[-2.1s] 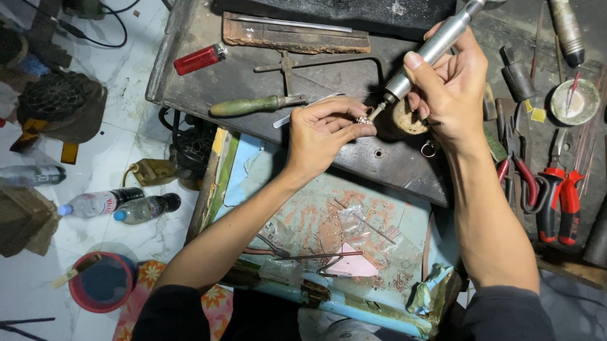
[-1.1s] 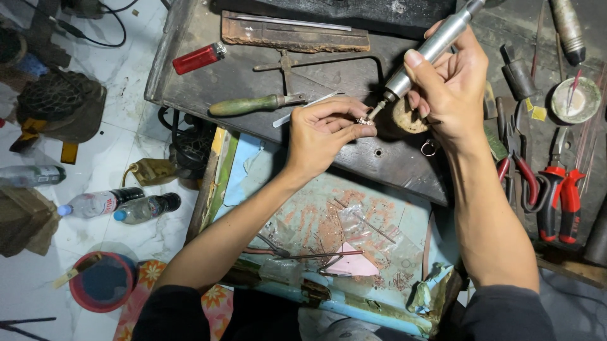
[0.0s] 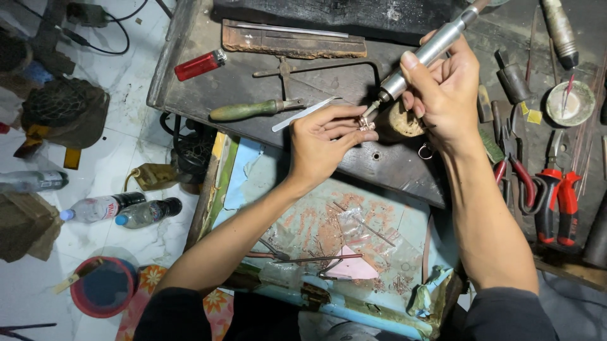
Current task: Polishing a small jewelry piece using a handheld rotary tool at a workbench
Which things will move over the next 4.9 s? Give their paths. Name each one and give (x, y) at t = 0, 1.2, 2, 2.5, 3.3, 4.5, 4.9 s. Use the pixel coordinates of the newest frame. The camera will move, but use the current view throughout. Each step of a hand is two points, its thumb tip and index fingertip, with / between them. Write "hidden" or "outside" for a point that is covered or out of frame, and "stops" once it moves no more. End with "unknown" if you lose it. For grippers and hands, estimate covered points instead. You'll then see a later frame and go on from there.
silver rotary tool handpiece: (426, 55) (419, 59) (419, 60) (423, 58) (415, 60) (421, 62) (428, 56)
small ornate metal ring: (366, 124) (365, 126) (365, 125) (362, 123) (361, 126) (352, 132) hidden
small ornate metal ring: (426, 152) (426, 152) (426, 152) (426, 152) (426, 152) hidden (349, 104)
left hand: (373, 135)/(363, 110) (371, 137)/(360, 117) (372, 137)/(359, 118) (370, 137)/(360, 114) (371, 140)/(359, 110) (419, 180)/(425, 172) (366, 118)/(357, 100)
right hand: (402, 54)/(422, 48) (393, 60)/(421, 51) (393, 62)/(423, 53) (400, 56)/(422, 51) (410, 55)/(398, 44) (418, 54)/(410, 53) (414, 52)/(424, 42)

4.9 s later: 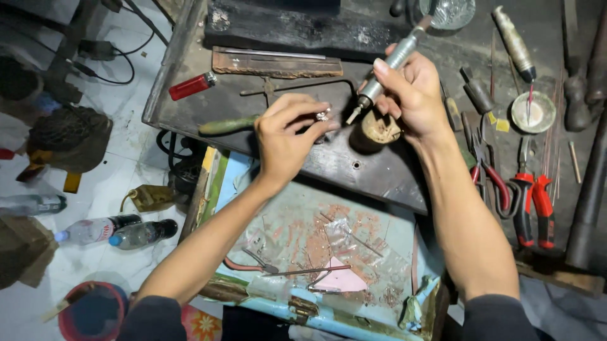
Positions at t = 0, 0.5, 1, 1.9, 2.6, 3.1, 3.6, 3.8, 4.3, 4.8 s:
small ornate metal ring: (323, 115) (328, 119) (330, 123) stops

